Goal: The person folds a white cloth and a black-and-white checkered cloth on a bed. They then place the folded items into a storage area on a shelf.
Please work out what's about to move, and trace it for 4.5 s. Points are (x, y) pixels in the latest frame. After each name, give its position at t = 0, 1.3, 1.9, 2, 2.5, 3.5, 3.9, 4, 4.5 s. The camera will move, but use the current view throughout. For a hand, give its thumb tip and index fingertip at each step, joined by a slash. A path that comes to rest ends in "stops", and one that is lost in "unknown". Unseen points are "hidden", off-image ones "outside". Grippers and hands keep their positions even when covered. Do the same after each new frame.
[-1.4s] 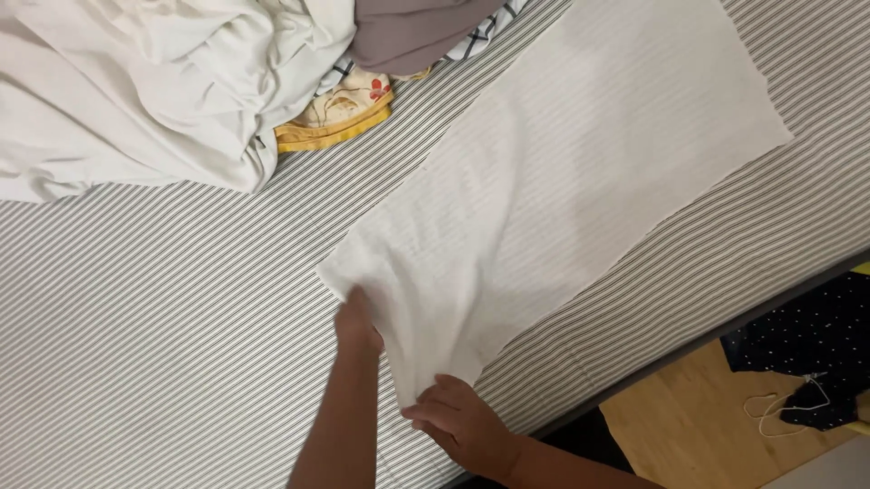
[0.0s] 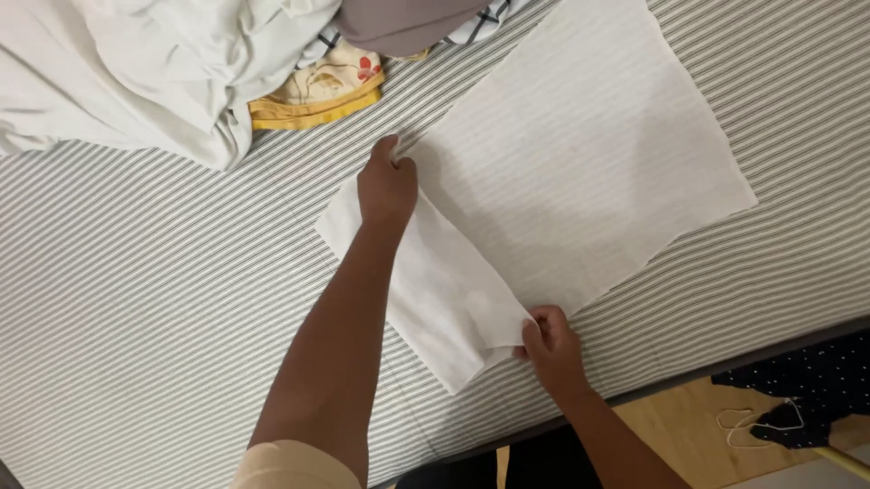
small white cloth: (544, 204) (551, 194) (546, 197) (549, 201) (536, 222) (521, 227) (519, 222) (516, 221) (529, 223)
left hand: (402, 162)/(392, 139) (489, 387)/(496, 367) (471, 363)/(471, 353) (466, 358)/(461, 343) (368, 236)/(361, 246) (433, 205)/(410, 182) (436, 191)/(452, 167) (436, 192)/(448, 173) (477, 182)/(470, 145)
right hand: (527, 323)/(525, 320) (537, 308)/(535, 284) (482, 367)/(474, 322) (489, 357)/(474, 322) (482, 392)/(452, 370) (556, 325)/(548, 320) (577, 311)/(568, 304) (576, 310)/(568, 301) (609, 313)/(602, 302)

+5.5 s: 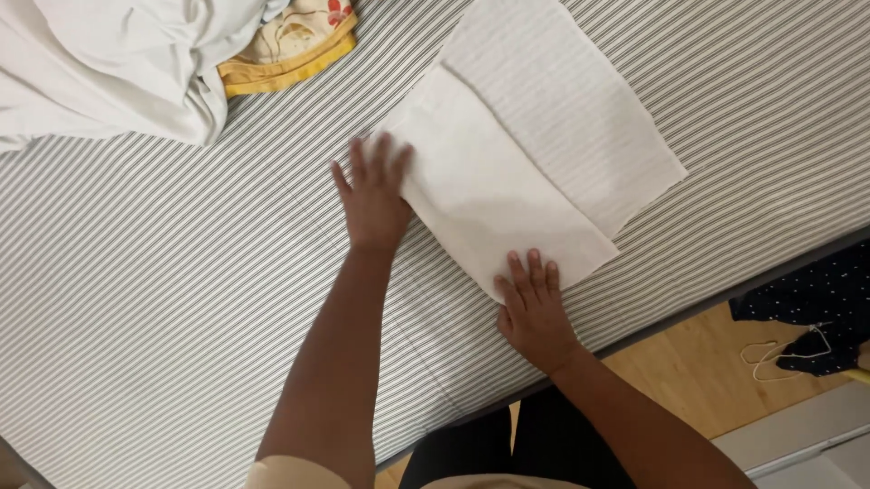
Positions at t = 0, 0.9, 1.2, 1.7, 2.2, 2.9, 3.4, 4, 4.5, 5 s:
small white cloth: (523, 156) (500, 202) (522, 181) (503, 167) (496, 197) (494, 231) (537, 219) (550, 218) (545, 215) (533, 236)
left hand: (400, 190)/(411, 150) (392, 115)/(379, 78) (502, 165)/(491, 119) (451, 126)/(433, 85) (408, 173)/(377, 160) (401, 261)/(386, 248) (539, 278)/(514, 221) (532, 234)/(523, 193) (544, 220)/(538, 180) (526, 234)/(502, 197)
right hand: (506, 301)/(502, 275) (589, 284)/(615, 255) (559, 272)/(569, 237) (528, 227)/(543, 190) (535, 234)/(537, 197) (495, 250)/(487, 218) (575, 212)/(545, 187) (591, 228)/(610, 191) (553, 219)/(559, 188) (544, 241)/(553, 201)

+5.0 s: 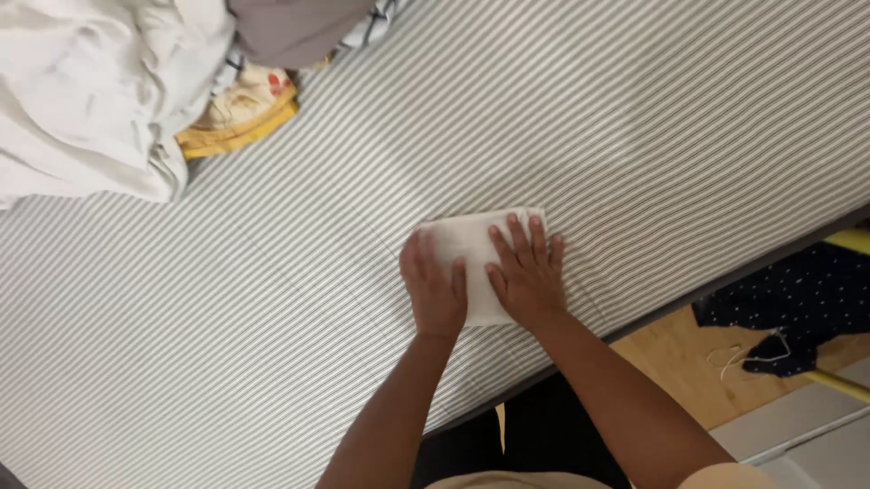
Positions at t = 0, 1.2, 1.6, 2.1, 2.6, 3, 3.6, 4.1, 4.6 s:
small white cloth: (478, 265) (662, 384) outside outside outside hidden hidden hidden hidden
left hand: (470, 264)/(444, 232) (664, 465)/(673, 425) unknown
right hand: (491, 268)/(496, 230) outside unknown

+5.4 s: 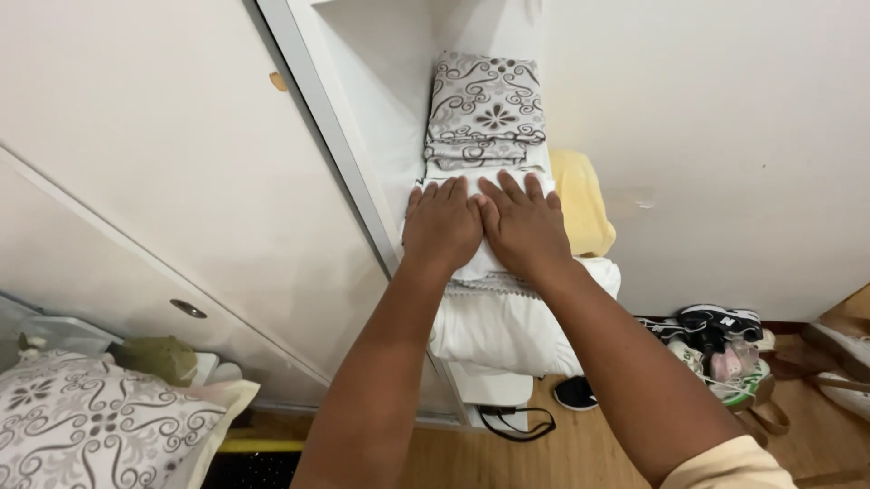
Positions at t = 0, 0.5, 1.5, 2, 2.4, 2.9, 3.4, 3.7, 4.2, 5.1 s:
small white cloth: (483, 217) (448, 217) (448, 217) hidden hidden hidden hidden hidden hidden hidden
left hand: (473, 195)/(460, 176) (438, 205)/(414, 157) outside outside unknown
right hand: (481, 200)/(484, 179) (467, 235)/(472, 183) outside outside unknown

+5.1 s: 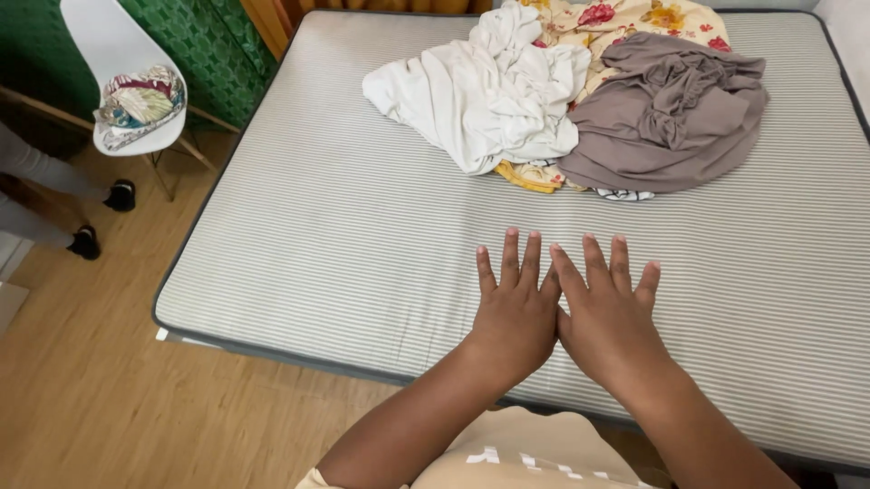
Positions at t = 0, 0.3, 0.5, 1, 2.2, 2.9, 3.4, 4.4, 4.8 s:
black-and-white checkered cloth: (625, 194) (625, 194) (625, 194) (625, 194) (625, 194) (544, 192) (535, 230) (538, 210) (515, 242)
left hand: (553, 311)/(555, 252) (555, 304)/(558, 246) (552, 295)/(557, 238) (531, 260)/(540, 207) (544, 212)/(549, 197) (532, 198)/(532, 189) (520, 232)/(525, 224) (498, 169)/(504, 172) (460, 177)/(494, 186)
right hand: (560, 310)/(553, 246) (561, 304)/(558, 239) (561, 296)/(559, 233) (544, 255)/(543, 206) (551, 216)/(545, 199) (550, 199)/(561, 184) (564, 242)/(562, 235) (549, 175)/(536, 174) (515, 214)/(501, 203)

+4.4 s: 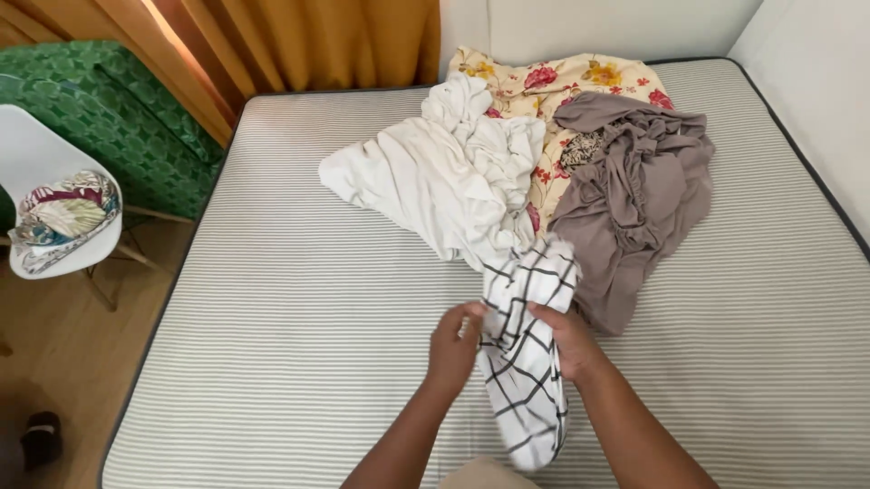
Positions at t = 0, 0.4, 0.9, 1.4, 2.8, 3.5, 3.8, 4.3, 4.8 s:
black-and-white checkered cloth: (527, 346) (508, 410) (481, 438) outside outside outside outside outside outside
left hand: (481, 316)/(488, 313) (444, 345)/(479, 340) (513, 462)/(503, 422) outside outside outside outside outside outside
right hand: (532, 306)/(519, 300) (505, 404)/(489, 372) (554, 448)/(541, 400) outside/(502, 484) outside outside outside outside outside

